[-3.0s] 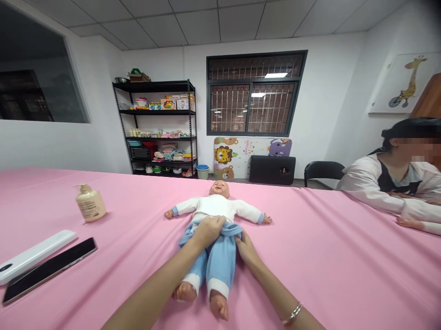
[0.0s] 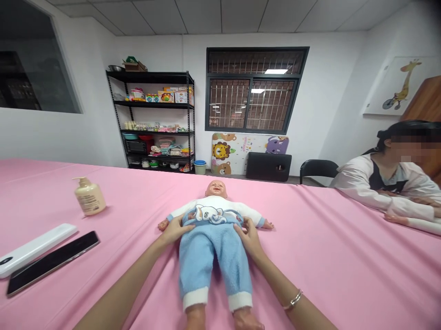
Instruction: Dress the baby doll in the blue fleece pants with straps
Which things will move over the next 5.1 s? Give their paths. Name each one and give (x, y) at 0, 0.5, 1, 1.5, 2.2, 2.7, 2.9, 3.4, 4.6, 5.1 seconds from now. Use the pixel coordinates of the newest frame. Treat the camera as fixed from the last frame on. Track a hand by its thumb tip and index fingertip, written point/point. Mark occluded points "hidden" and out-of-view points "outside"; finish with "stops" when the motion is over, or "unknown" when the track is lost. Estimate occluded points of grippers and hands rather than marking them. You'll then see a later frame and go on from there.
blue fleece pants with straps: (215, 247) (216, 250) (215, 253) (216, 252) (217, 247) (220, 248) (221, 255) (219, 253) (218, 255) (214, 255)
left hand: (196, 224)/(196, 218) (201, 215)/(203, 210) (200, 215)/(203, 215) (199, 216)/(202, 216) (193, 234)/(201, 224) unknown
right hand: (236, 225)/(237, 220) (234, 225)/(231, 219) (233, 225)/(234, 232) (235, 224)/(233, 227) (238, 226)/(233, 218) (245, 220)/(237, 217) (247, 222)/(243, 221) (245, 208)/(248, 207) (165, 216)/(166, 208) (176, 197)/(173, 190)

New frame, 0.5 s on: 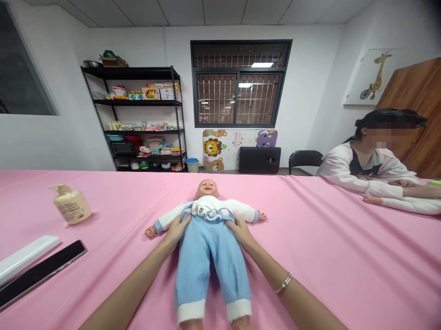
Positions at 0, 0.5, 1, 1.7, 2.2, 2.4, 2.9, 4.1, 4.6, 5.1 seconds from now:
left hand: (193, 213)/(195, 208) (192, 213)/(196, 213) (191, 214)/(194, 214) (185, 233)/(193, 222) unknown
right hand: (227, 219)/(223, 215) (225, 220)/(227, 227) (227, 219)/(226, 222) (230, 221)/(226, 214) (236, 214)/(229, 212) (238, 216)/(235, 215) (236, 202)/(240, 201) (156, 218)/(156, 210) (166, 197)/(162, 191) (186, 212)/(188, 205)

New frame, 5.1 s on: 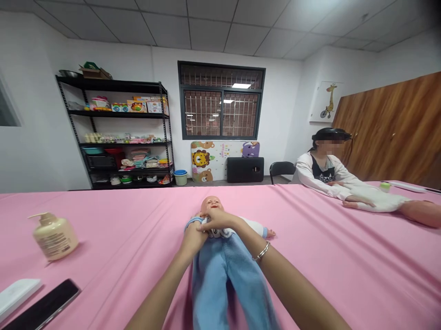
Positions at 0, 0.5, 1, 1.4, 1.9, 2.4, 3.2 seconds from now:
baby doll in white outfit: (218, 232) (219, 233) (218, 227) (218, 229) (222, 227) (226, 225) (226, 225)
blue fleece pants with straps: (225, 263) (226, 266) (226, 267) (226, 267) (231, 264) (236, 261) (236, 261)
left hand: (206, 228)/(213, 218) (207, 233)/(210, 230) (192, 223)/(192, 216) (165, 223)/(161, 224) (160, 235)/(158, 225) (172, 211)/(172, 204) (200, 243)/(203, 245)
right hand: (199, 230)/(198, 223) (209, 220)/(214, 222) unknown

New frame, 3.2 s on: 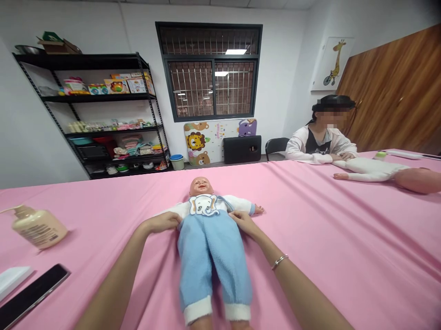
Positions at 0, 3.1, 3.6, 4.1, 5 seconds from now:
left hand: (181, 226)/(185, 227) (184, 213)/(187, 210) (185, 216)/(188, 214) (188, 213)/(188, 213) unknown

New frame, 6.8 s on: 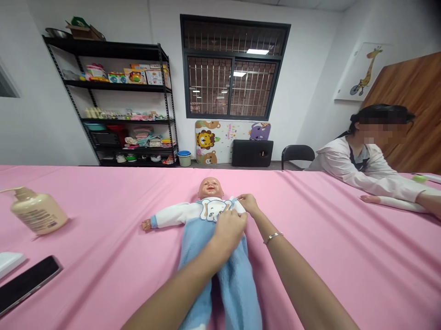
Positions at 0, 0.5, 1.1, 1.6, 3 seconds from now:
left hand: (240, 227)/(245, 220) (250, 233)/(257, 225) (196, 217)/(195, 220) (189, 225)/(192, 223) (178, 222)/(181, 210)
right hand: (236, 193)/(236, 201) (238, 200)/(236, 204) (255, 219)/(253, 211) (241, 233)/(245, 241) (225, 262)/(223, 242)

